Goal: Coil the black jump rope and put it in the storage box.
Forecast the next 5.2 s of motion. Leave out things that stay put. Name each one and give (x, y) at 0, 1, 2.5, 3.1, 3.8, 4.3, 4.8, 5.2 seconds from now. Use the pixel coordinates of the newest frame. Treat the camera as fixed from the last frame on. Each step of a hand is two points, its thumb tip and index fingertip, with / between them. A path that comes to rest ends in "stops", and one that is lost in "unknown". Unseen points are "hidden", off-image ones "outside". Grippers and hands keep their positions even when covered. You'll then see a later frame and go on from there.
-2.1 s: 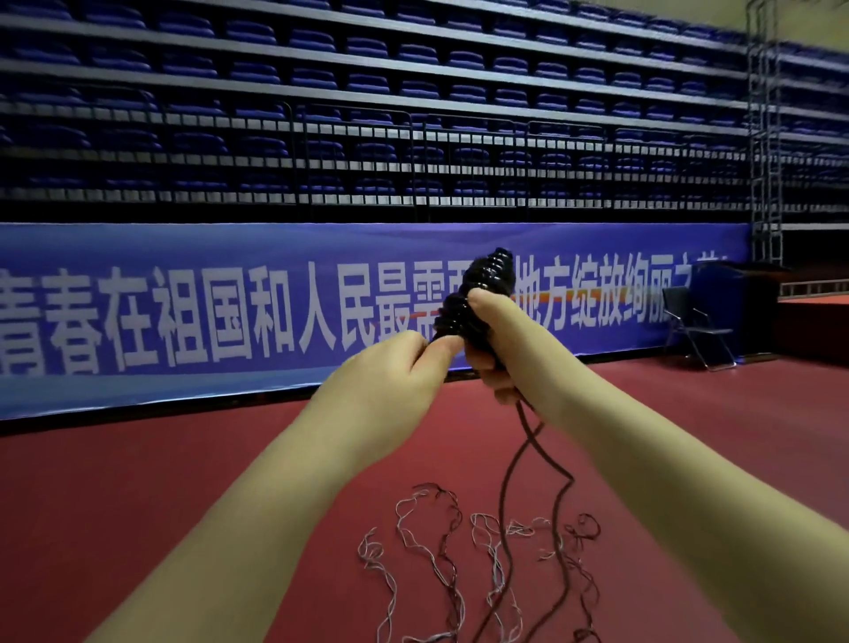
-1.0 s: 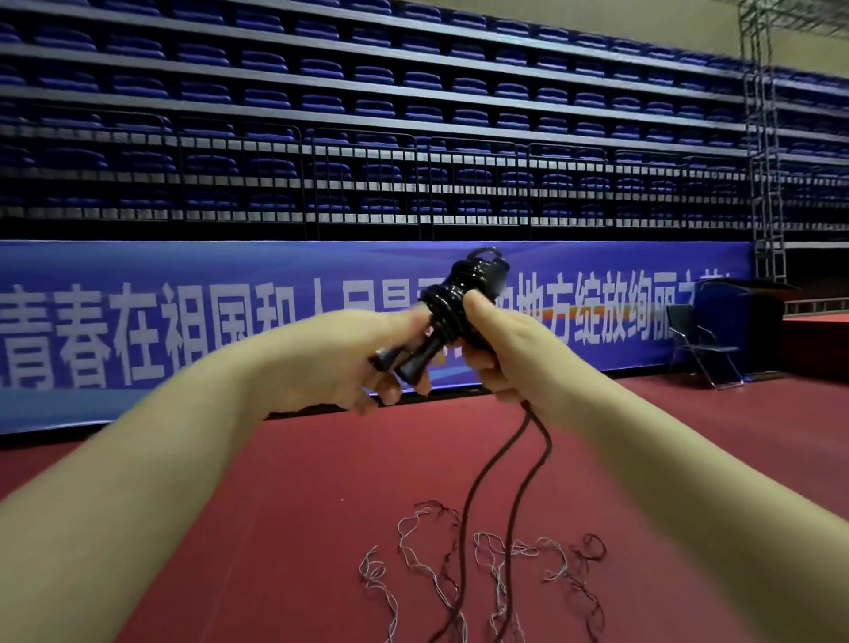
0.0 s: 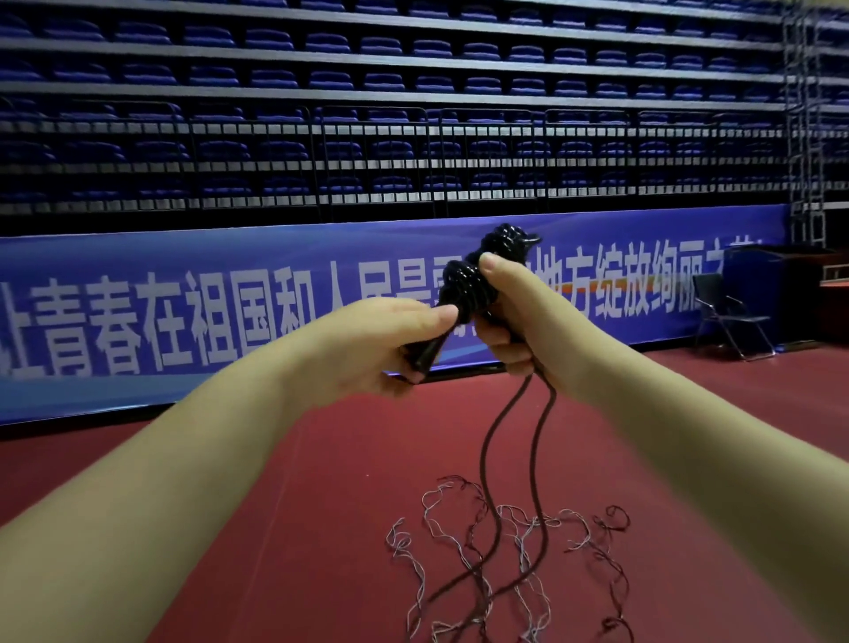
black jump rope: (468, 286) (455, 328) (455, 338) (499, 367) (519, 404) (479, 422) (479, 420) (485, 449)
left hand: (463, 312)/(454, 342) (462, 378)/(445, 412) (443, 322)/(440, 411) (499, 398)/(447, 433) (507, 469)/(489, 445) (443, 413)/(469, 503) (456, 414)/(426, 480) (476, 464)/(443, 466)
right hand: (465, 258)/(472, 321) (453, 299)/(480, 357) (473, 319)/(481, 379) (513, 350)/(503, 411) (538, 387)/(511, 414) (494, 393)/(503, 445) (494, 405)/(471, 465) (500, 427)/(487, 472)

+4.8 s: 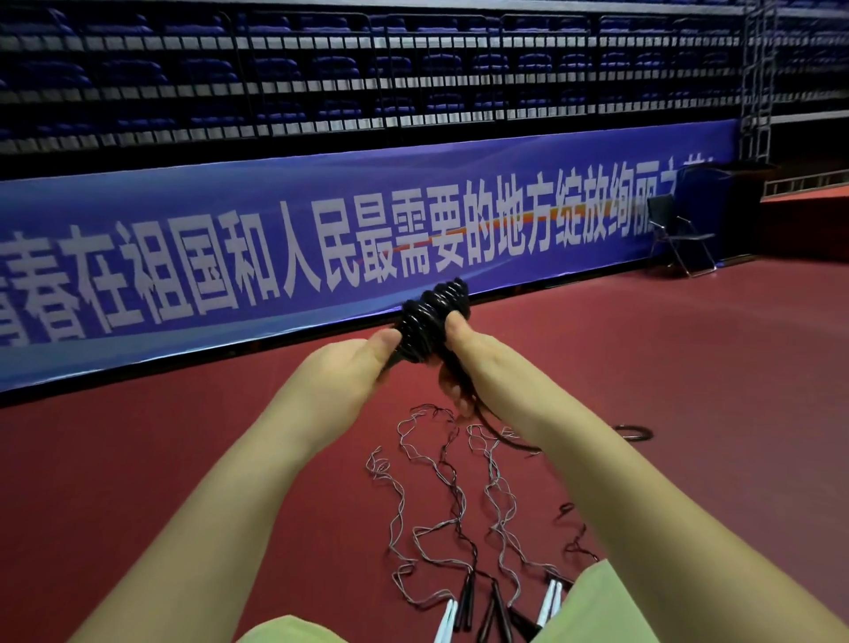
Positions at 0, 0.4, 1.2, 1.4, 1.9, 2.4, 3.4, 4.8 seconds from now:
black jump rope: (426, 325) (434, 352) (441, 352) (434, 338) (444, 336) (439, 371) (385, 364) (418, 375)
left hand: (400, 318)/(377, 388) (426, 368)/(394, 374) (412, 333)/(450, 424) (409, 330)/(436, 408) (441, 346)/(396, 396) (455, 410)/(427, 403) (420, 403)/(382, 336) (424, 363)/(414, 329)
right hand: (440, 308)/(423, 371) (447, 328)/(438, 375) (457, 321)/(436, 350) (459, 308)/(452, 365) (455, 331)/(451, 368) (448, 346)/(436, 376) (454, 387)/(466, 386) (463, 352)/(452, 332)

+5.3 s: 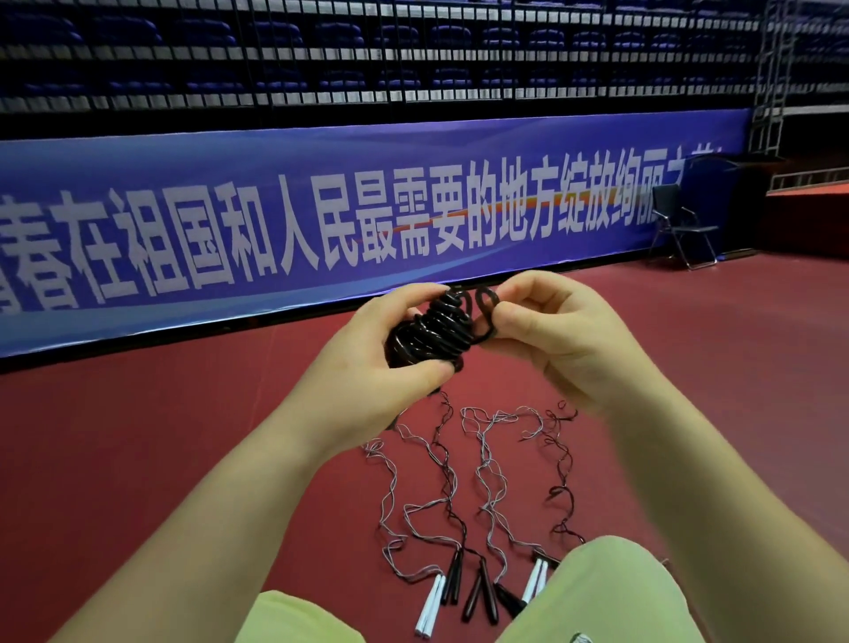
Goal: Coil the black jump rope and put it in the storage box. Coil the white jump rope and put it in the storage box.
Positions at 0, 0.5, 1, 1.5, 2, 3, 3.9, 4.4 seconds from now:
black jump rope: (432, 333) (461, 324) (462, 344) (468, 340) (562, 348) (678, 470) (685, 621) hidden
left hand: (459, 365)/(466, 279) (489, 359)/(515, 269) (483, 379)/(516, 297) (484, 372)/(508, 285) (566, 364)/(567, 300) (677, 473)/(679, 463) (659, 548)/(641, 551) (601, 457)/(595, 455)
right hand: (470, 335)/(488, 311) (504, 330)/(493, 309) (488, 339)/(487, 335) (499, 313)/(496, 323) (586, 342)/(577, 322) (690, 443)/(682, 453) (694, 599)/(675, 613) (610, 496)/(602, 501)

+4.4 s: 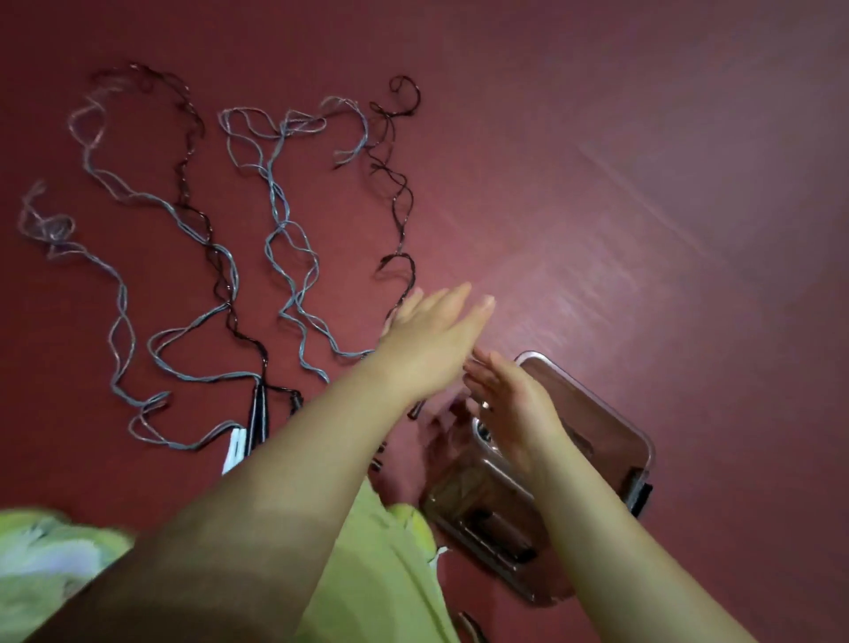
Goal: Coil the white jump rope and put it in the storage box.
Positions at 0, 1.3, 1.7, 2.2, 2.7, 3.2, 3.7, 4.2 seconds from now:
white-handled jump rope with gray cord: (119, 358) (208, 468) (80, 443) outside hidden hidden hidden hidden
left hand: (475, 309)/(461, 281) (111, 512)/(141, 501) outside unknown
right hand: (481, 356)/(465, 351) (174, 459)/(185, 467) outside unknown

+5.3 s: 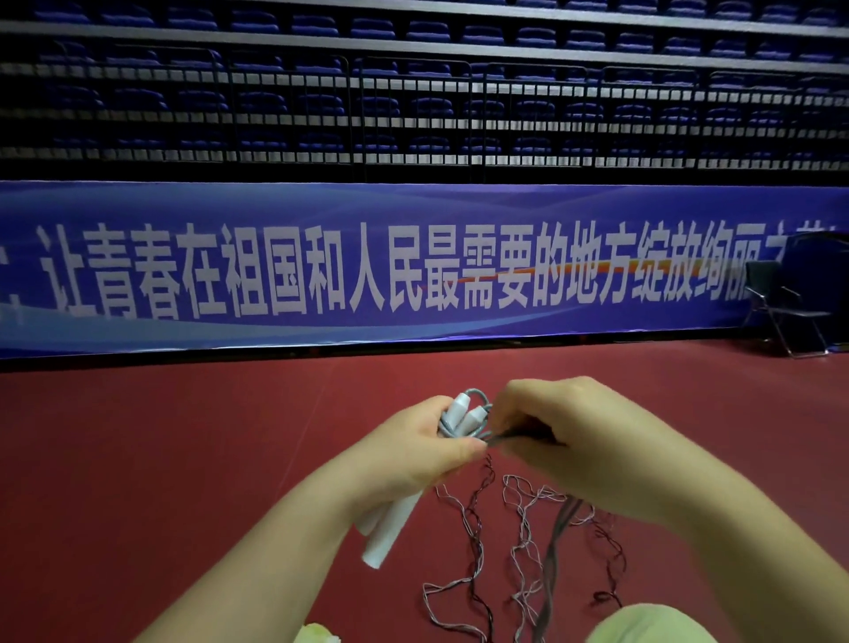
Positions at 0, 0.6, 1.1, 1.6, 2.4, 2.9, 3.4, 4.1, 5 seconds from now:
white-handled jump rope with gray cord: (440, 444) (487, 484) (458, 477) (462, 479) (475, 457) (462, 446) (473, 438) (498, 447) (474, 438)
left hand: (484, 447)/(473, 443) (542, 497)/(519, 510) (518, 485)/(518, 455) (506, 515)/(506, 452) (481, 490)/(444, 484) (454, 407)/(479, 475) (476, 441)/(440, 447) (484, 422)/(515, 508) (477, 449)/(435, 447)
right hand: (488, 438)/(484, 433) (468, 411)/(506, 411) (501, 436)/(472, 454) (487, 421)/(485, 451) (497, 411)/(502, 458) (486, 387)/(483, 447) (489, 396)/(481, 460) (512, 388)/(510, 435) (502, 405)/(474, 455)

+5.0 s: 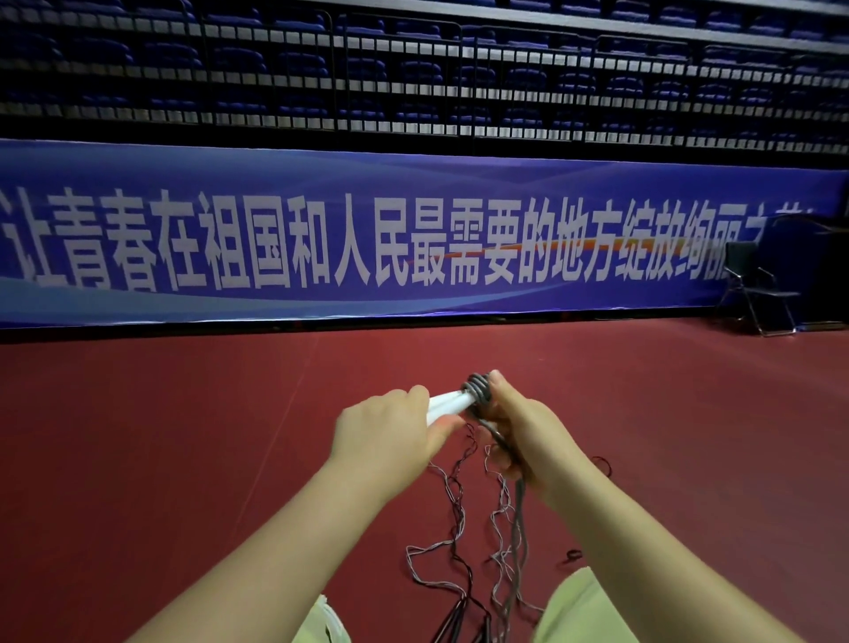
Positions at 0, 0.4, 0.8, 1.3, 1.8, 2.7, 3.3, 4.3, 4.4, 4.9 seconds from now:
white-handled jump rope with gray cord: (458, 402) (467, 402) (466, 424) (468, 428) (469, 415) (481, 431) (472, 414) (495, 441) (494, 431) (474, 421)
left hand: (460, 412)/(418, 410) (466, 420)/(425, 406) (472, 438)/(431, 414) (450, 407)/(477, 492) (455, 410)/(435, 459) (481, 429)/(457, 461) (449, 413)/(454, 471) (475, 433)/(514, 509) (466, 413)/(498, 501) (461, 437)/(435, 485)
right hand: (485, 370)/(457, 418) (501, 369)/(469, 411) (479, 397)/(477, 431) (485, 390)/(478, 424) (488, 400)/(493, 455) (490, 405)/(492, 435) (487, 392)/(494, 439) (509, 396)/(499, 418) (504, 381)/(502, 426) (486, 392)/(488, 443)

